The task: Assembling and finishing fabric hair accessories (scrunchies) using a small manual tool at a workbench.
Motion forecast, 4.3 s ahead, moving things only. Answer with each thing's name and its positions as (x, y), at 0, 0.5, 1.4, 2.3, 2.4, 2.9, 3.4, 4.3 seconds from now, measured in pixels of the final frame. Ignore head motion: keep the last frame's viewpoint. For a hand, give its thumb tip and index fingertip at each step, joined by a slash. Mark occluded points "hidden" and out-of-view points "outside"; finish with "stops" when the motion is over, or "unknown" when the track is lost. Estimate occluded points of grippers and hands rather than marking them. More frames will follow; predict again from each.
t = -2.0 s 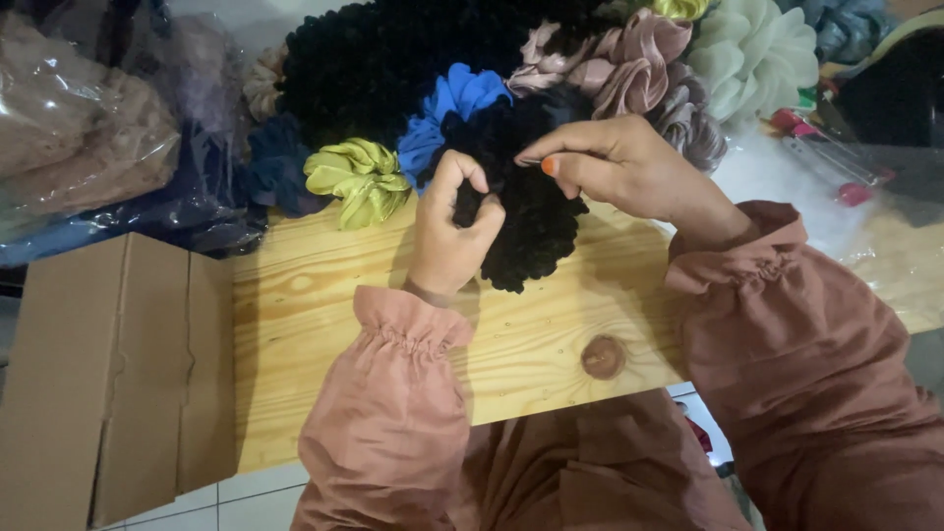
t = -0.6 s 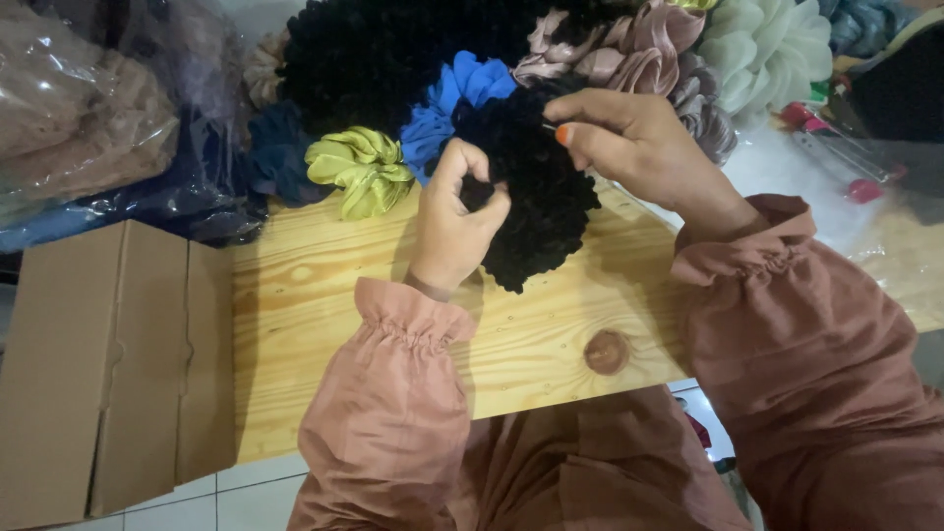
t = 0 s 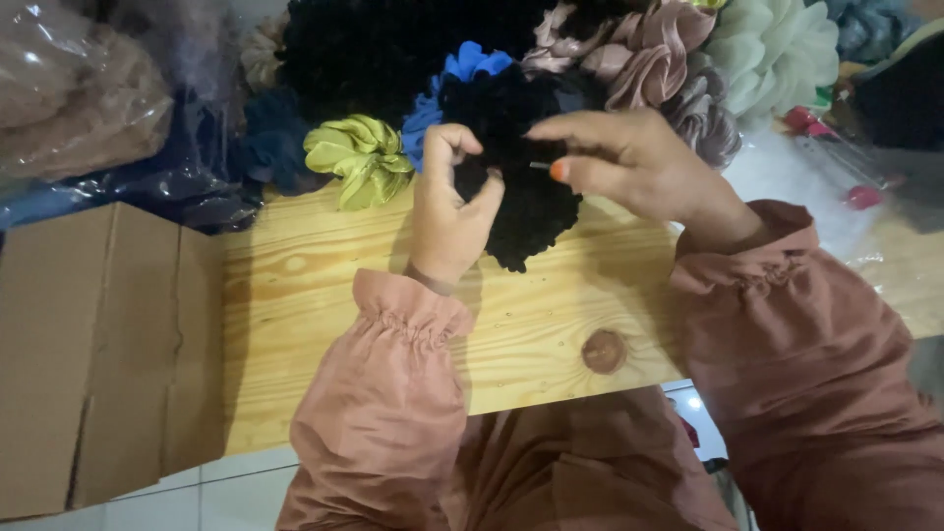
black ruffled scrunchie: (516, 165) (528, 171) (525, 183) (512, 182) (510, 176) (506, 170) (511, 167) (515, 165)
small thin metal tool: (541, 165) (559, 147) (553, 152) (547, 147) (547, 148) (547, 148) (542, 169) (557, 146)
left hand: (494, 170)/(476, 150) (518, 188)/(496, 153) (529, 194)/(497, 164) (482, 175)/(481, 144) (473, 170)/(469, 140) (480, 168)/(470, 139) (495, 158)/(485, 164) (499, 180)/(485, 144)
right hand: (561, 169)/(537, 133) (571, 146)/(549, 144) (570, 154)/(542, 145) (567, 145)/(540, 144) (563, 149)/(537, 141) (563, 150)/(540, 144) (563, 169)/(534, 146) (571, 152)/(541, 138)

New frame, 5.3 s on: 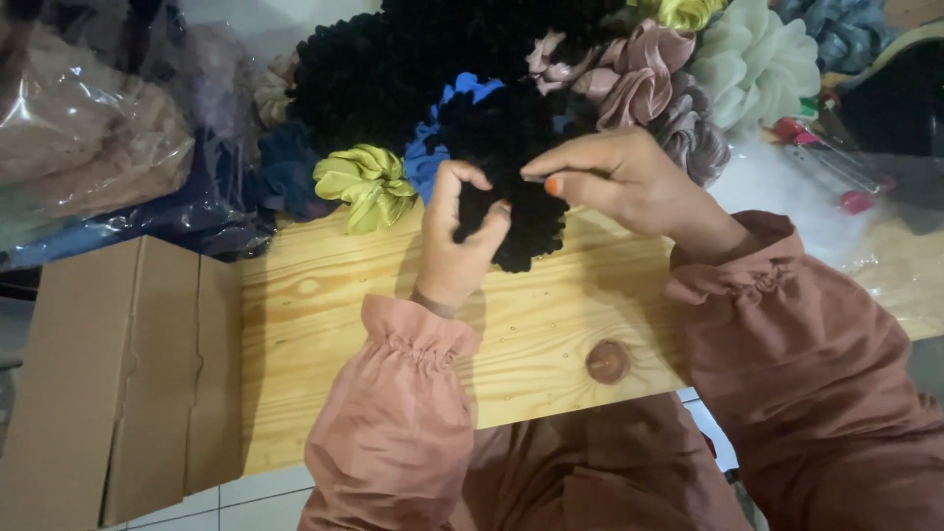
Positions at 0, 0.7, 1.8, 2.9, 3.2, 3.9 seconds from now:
black ruffled scrunchie: (510, 171) (511, 173) (518, 179) (523, 189) stops
small thin metal tool: (537, 178) (529, 177) (566, 144) (533, 177) (535, 177) (551, 165)
left hand: (502, 200)/(482, 183) (510, 196)/(478, 188) (506, 201)/(501, 173) (519, 192)/(495, 198) (518, 193)/(495, 197) (513, 201)/(500, 162)
right hand: (552, 188)/(528, 173) (546, 180)/(524, 177) (581, 150)/(549, 131) (548, 180)/(523, 176) (549, 179)/(527, 174) (567, 167)/(540, 155)

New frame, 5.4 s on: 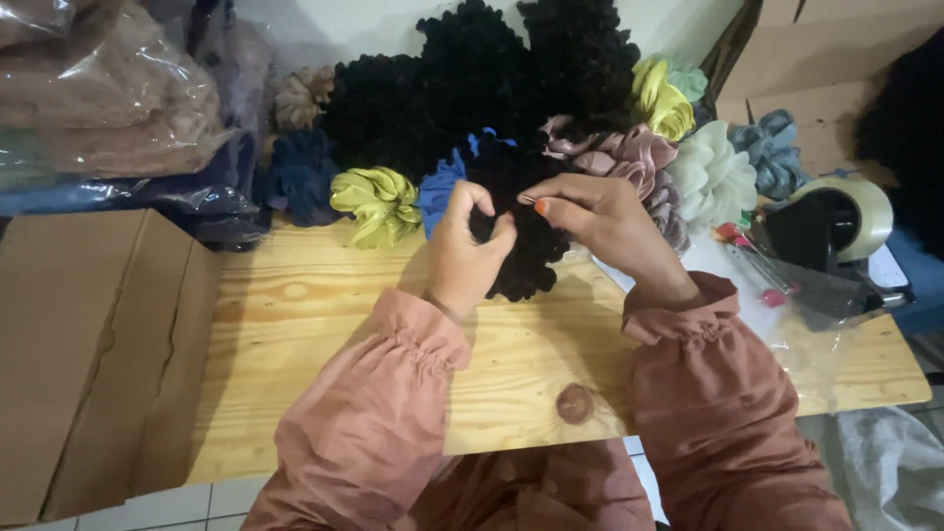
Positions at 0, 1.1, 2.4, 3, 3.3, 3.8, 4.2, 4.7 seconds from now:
black ruffled scrunchie: (516, 212) (517, 215) (516, 223) (520, 224) (521, 225) (527, 224) stops
small thin metal tool: (531, 199) (535, 197) (545, 201) (540, 214) (534, 206) (551, 187) (541, 201) (535, 206)
left hand: (510, 213)/(487, 207) (500, 211)/(483, 176) (507, 206)/(484, 198) (506, 212)/(481, 209) (505, 219)/(477, 193) (508, 227)/(517, 211) (523, 222)/(509, 216) (525, 229)/(509, 211)
right hand: (534, 202)/(522, 191) (544, 201)/(528, 191) (553, 204)/(539, 176) (546, 218)/(527, 200) (542, 207)/(523, 189) (559, 188)/(540, 178) (552, 202)/(532, 197) (540, 210)/(525, 202)

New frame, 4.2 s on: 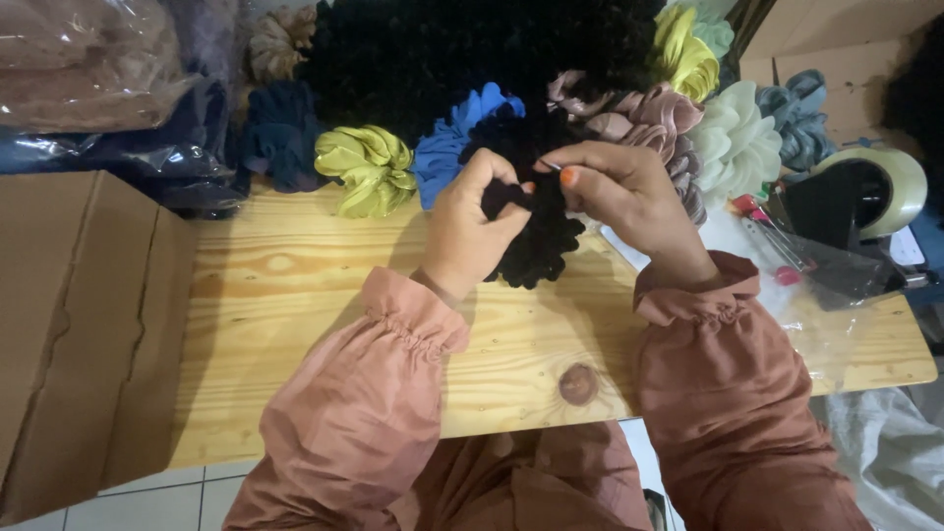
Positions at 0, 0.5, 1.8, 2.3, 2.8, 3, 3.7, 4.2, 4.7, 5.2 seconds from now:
black ruffled scrunchie: (537, 198) (538, 199) (545, 187) (549, 193) (530, 203) (525, 200) (523, 185) (513, 175) (525, 193) (534, 192)
small thin metal tool: (552, 168) (546, 175) (567, 159) (566, 153) (546, 187) (548, 192) (550, 173) (558, 172) (553, 178) (577, 193)
left hand: (530, 192)/(514, 185) (532, 200)/(515, 180) (534, 220)/(534, 202) (539, 221)/(541, 204) (512, 154)/(506, 143) (531, 177)/(508, 143) (514, 187)/(490, 127) (498, 181)/(473, 122) (501, 200)/(493, 139) (512, 190)/(499, 154)
right hand: (565, 170)/(542, 164) (551, 179)/(535, 170) (580, 163)/(553, 159) (577, 156)/(549, 150) (550, 193)/(534, 172) (546, 201)/(534, 171) (558, 175)/(542, 165) (567, 174)/(543, 167) (563, 185)/(548, 153) (585, 200)/(555, 176)

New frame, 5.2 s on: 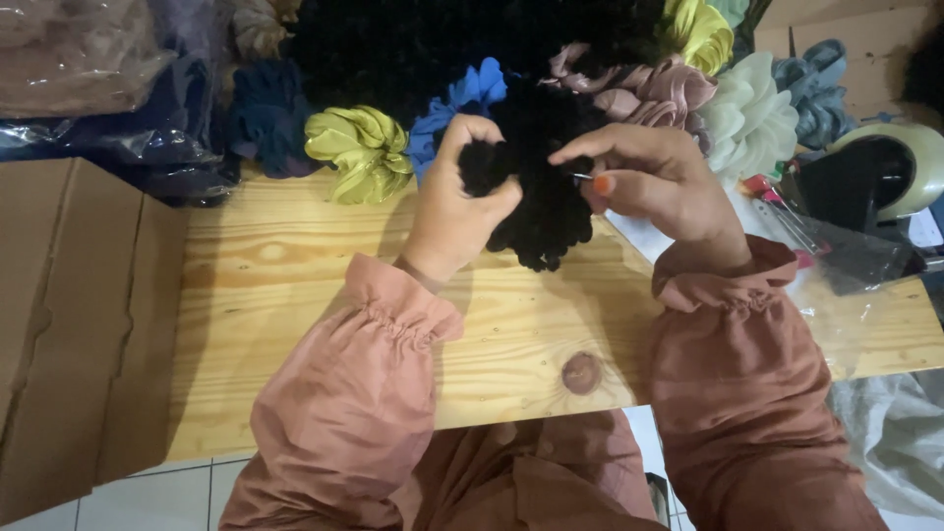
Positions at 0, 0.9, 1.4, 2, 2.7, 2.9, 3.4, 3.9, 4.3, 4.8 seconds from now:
small thin metal tool: (583, 176) (581, 134) (563, 151) (566, 147) (559, 156) (557, 160) (581, 162) (548, 177) (553, 195) (547, 173)
left hand: (513, 172)/(499, 134) (531, 180)/(516, 142) (524, 179)/(513, 142) (512, 173)/(499, 144) (515, 169)/(478, 175) (511, 174)/(479, 173) (494, 176)/(492, 157) (503, 166)/(510, 132) (520, 160)/(495, 149) (516, 166)/(495, 153)
right hand: (591, 182)/(558, 157) (596, 141)/(564, 118) (579, 157)/(553, 145) (579, 153)/(553, 137) (572, 161)/(549, 151) (572, 166)/(547, 154) (590, 169)/(561, 159) (563, 181)/(534, 158) (568, 205)/(540, 182) (561, 178)/(534, 166)

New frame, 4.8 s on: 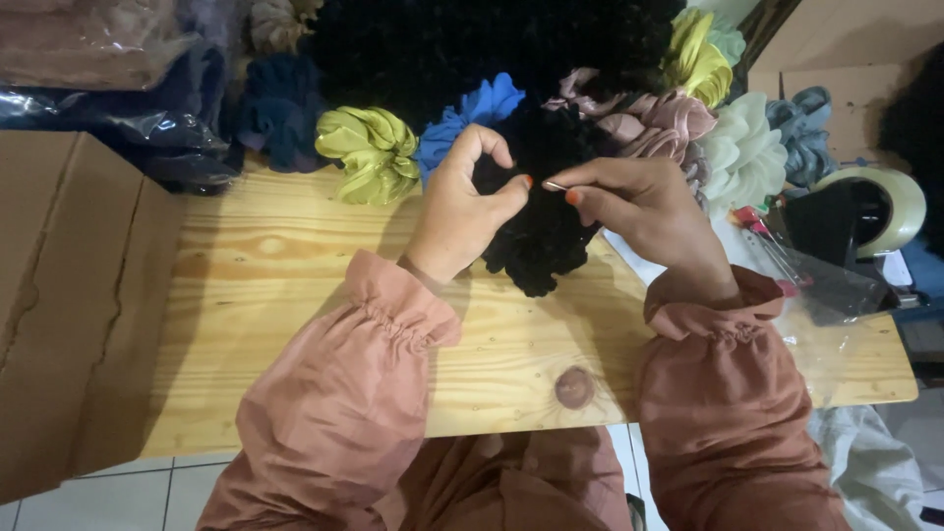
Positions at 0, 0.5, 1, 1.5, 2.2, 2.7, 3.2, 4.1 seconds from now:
small thin metal tool: (556, 187) (562, 179) (564, 181) (565, 179) (554, 194) (552, 215) (548, 211) (560, 178)
left hand: (525, 179)/(505, 164) (511, 171)/(497, 159) (517, 176)/(502, 152) (504, 170)/(492, 140) (514, 153)/(501, 142) (522, 172)/(507, 163) (523, 163)/(494, 171) (508, 175)/(489, 168)
right hand: (569, 194)/(544, 179) (577, 184)/(551, 167) (580, 186)/(550, 170) (582, 185)/(554, 170) (570, 204)/(545, 168) (565, 225)/(543, 198) (564, 211)/(537, 175) (570, 184)/(552, 173)

